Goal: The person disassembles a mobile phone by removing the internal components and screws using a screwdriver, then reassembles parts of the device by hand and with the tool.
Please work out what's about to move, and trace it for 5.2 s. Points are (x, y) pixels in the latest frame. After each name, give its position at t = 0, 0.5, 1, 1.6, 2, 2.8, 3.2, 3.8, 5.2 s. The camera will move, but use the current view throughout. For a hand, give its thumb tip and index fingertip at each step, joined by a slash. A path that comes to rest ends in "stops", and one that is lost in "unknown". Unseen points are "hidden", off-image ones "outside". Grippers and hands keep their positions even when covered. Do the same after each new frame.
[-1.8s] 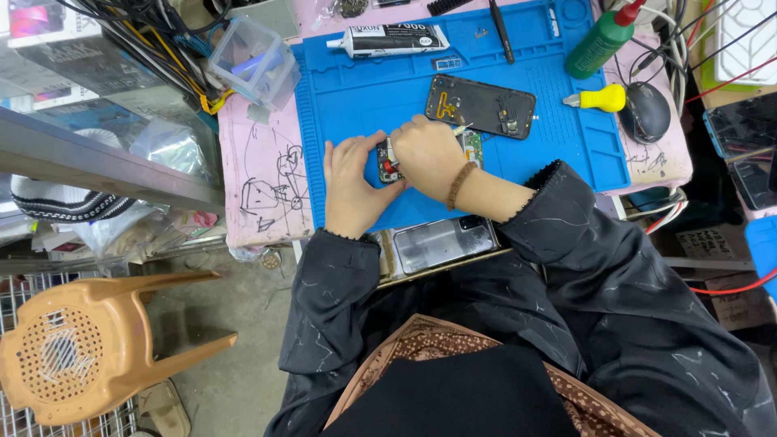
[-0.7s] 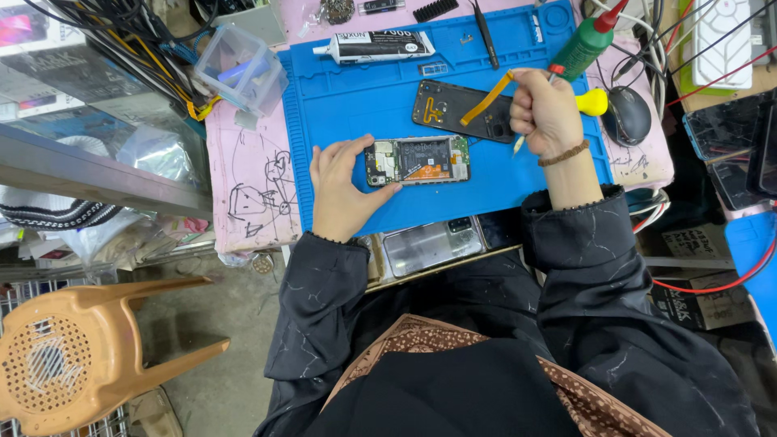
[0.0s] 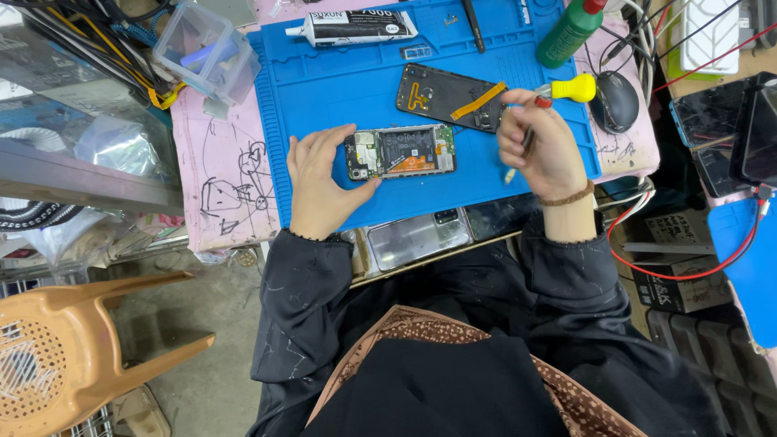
red-capped precision screwdriver: (527, 138) (536, 106) (474, 155) (475, 149) (479, 147) (403, 174) (383, 178) (382, 176) (414, 176)
right hand: (522, 110)/(515, 103) (514, 112)/(507, 104) (455, 157)/(459, 147) (462, 150)/(464, 143) (461, 155)/(467, 140) (398, 178)/(393, 167) (388, 181)/(393, 177) (392, 180)/(394, 176) (402, 182)/(386, 154)

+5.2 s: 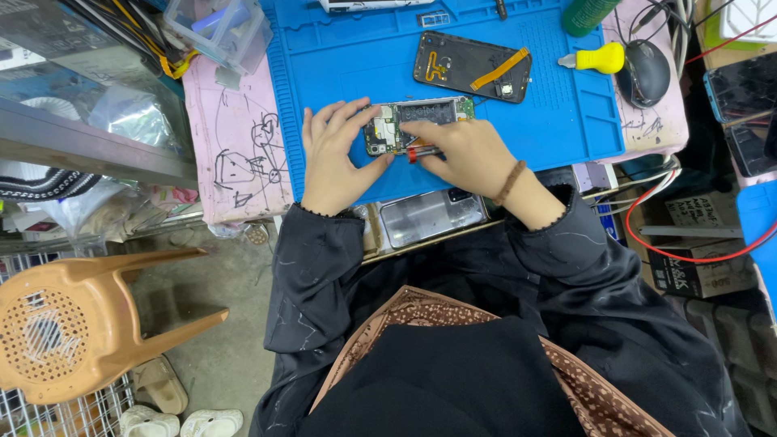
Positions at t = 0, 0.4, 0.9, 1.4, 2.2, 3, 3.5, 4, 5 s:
red-capped precision screwdriver: (432, 151) (421, 154) (426, 147) (513, 109) (515, 84) (466, 86) (406, 141) (398, 149) (406, 132)
left hand: (389, 161)/(378, 110) (388, 160)/(380, 112) (389, 161)/(378, 112) (391, 154)/(376, 110) (475, 196)/(488, 153) (388, 152)/(375, 113) (392, 161)/(368, 106) stops
right hand: (420, 157)/(404, 127) (416, 156)/(398, 140) (419, 148)/(415, 140) (501, 102)/(510, 97) (514, 90)/(503, 68) (461, 84)/(444, 80) (409, 148)/(410, 136) (411, 144)/(416, 140) (405, 143)/(410, 134)

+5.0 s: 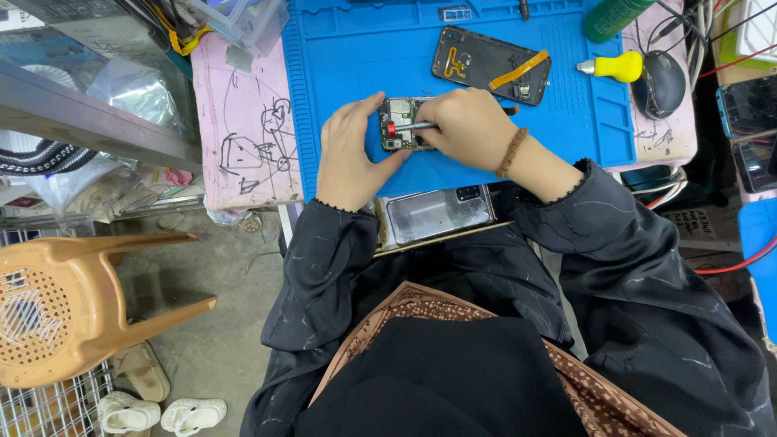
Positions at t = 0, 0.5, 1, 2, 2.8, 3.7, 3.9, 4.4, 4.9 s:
red-capped precision screwdriver: (420, 126) (415, 131) (403, 146) (436, 122) (442, 125) (456, 92) (441, 103) (429, 111) (407, 132)
opened phone body with exposed battery and circuit board: (433, 123) (433, 123) (436, 121) (435, 120) (439, 120) (446, 128) stops
right hand: (419, 137)/(424, 129) (418, 138)/(427, 130) (419, 147)/(424, 138) (430, 133)/(421, 118) (432, 137)/(428, 121) (453, 101)/(493, 60) (435, 117)/(463, 76) (425, 123)/(448, 85) (401, 146)/(405, 118)

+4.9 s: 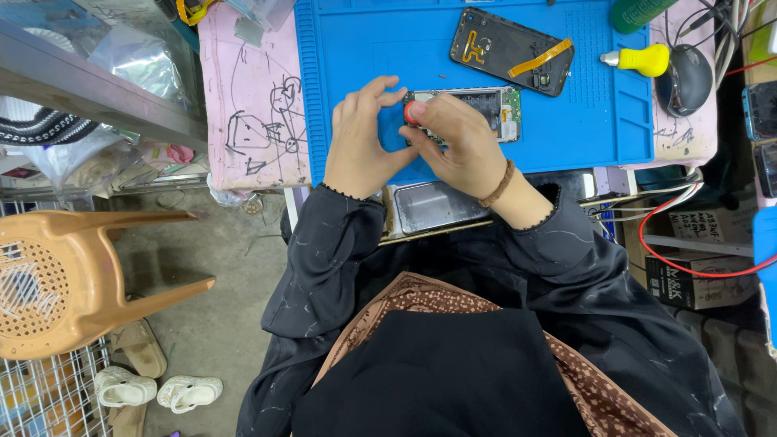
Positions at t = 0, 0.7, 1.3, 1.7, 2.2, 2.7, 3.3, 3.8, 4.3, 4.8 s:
red-capped precision screwdriver: (414, 119) (419, 100) (416, 98) (422, 94) (420, 103) (416, 100) (426, 92) (460, 83) (445, 72) (434, 67)
left hand: (415, 146)/(393, 76) (411, 120)/(414, 104) (410, 125)/(406, 96) (411, 122)/(412, 104) (414, 129)/(410, 115) (409, 126)/(404, 114) (391, 122)/(392, 107) (401, 133)/(399, 131) (378, 105)/(377, 104) (381, 108)/(385, 104)
right hand: (408, 133)/(413, 104) (420, 99)/(425, 74) (411, 112)/(413, 71) (421, 105)/(426, 65) (417, 112)/(421, 76) (410, 119)/(422, 75) (425, 106)/(440, 56) (457, 94)/(494, 43) (440, 86)/(470, 38) (430, 81)/(457, 32)

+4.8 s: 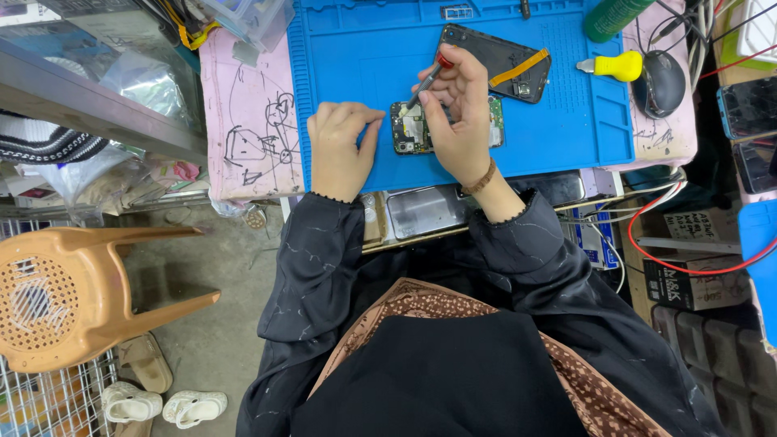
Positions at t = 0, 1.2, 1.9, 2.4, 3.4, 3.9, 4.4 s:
red-capped precision screwdriver: (426, 83) (443, 75) (418, 84) (396, 79) (394, 94) (396, 101) (402, 90)
left hand: (378, 123)/(382, 119) (382, 114)/(374, 112) (375, 120)/(374, 118) (376, 120)/(374, 116) (395, 110)/(384, 106) stops
right hand: (424, 95)/(446, 50) (442, 81)/(485, 37) (415, 94)/(433, 50) (394, 96)/(391, 58) (396, 101)/(390, 82) (388, 107)/(385, 81) (392, 101)/(396, 65)

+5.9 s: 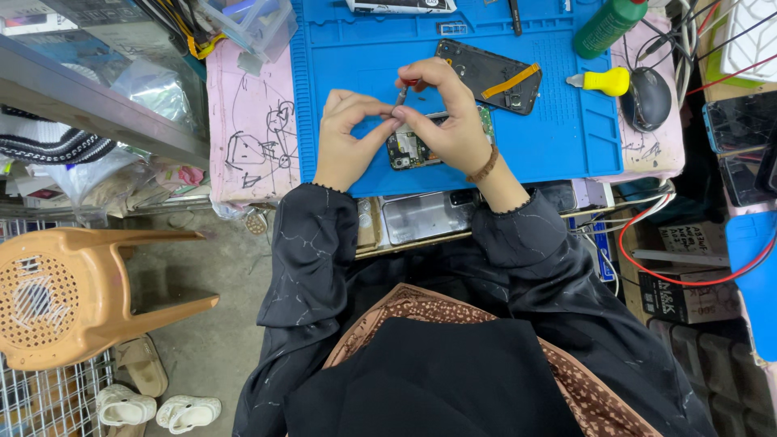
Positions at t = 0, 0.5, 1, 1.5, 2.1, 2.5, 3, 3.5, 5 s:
red-capped precision screwdriver: (402, 96) (400, 93) (399, 89) (419, 85) (409, 89) (396, 98) (401, 93) (400, 86) (397, 98)
left hand: (398, 124)/(392, 113) (397, 128)/(385, 111) (390, 117)/(379, 104) (381, 136)/(381, 131) (381, 127)/(378, 124) (387, 136)/(384, 133) (388, 129)/(381, 134) (375, 124)/(370, 122) (412, 172)/(360, 89)
right hand: (401, 110)/(404, 75) (395, 108)/(396, 78) (401, 108)/(405, 70) (420, 96)/(437, 52) (414, 97)/(424, 61) (394, 106)/(390, 78) (397, 104)/(397, 79) (399, 100)/(395, 66) (399, 106)/(392, 76)

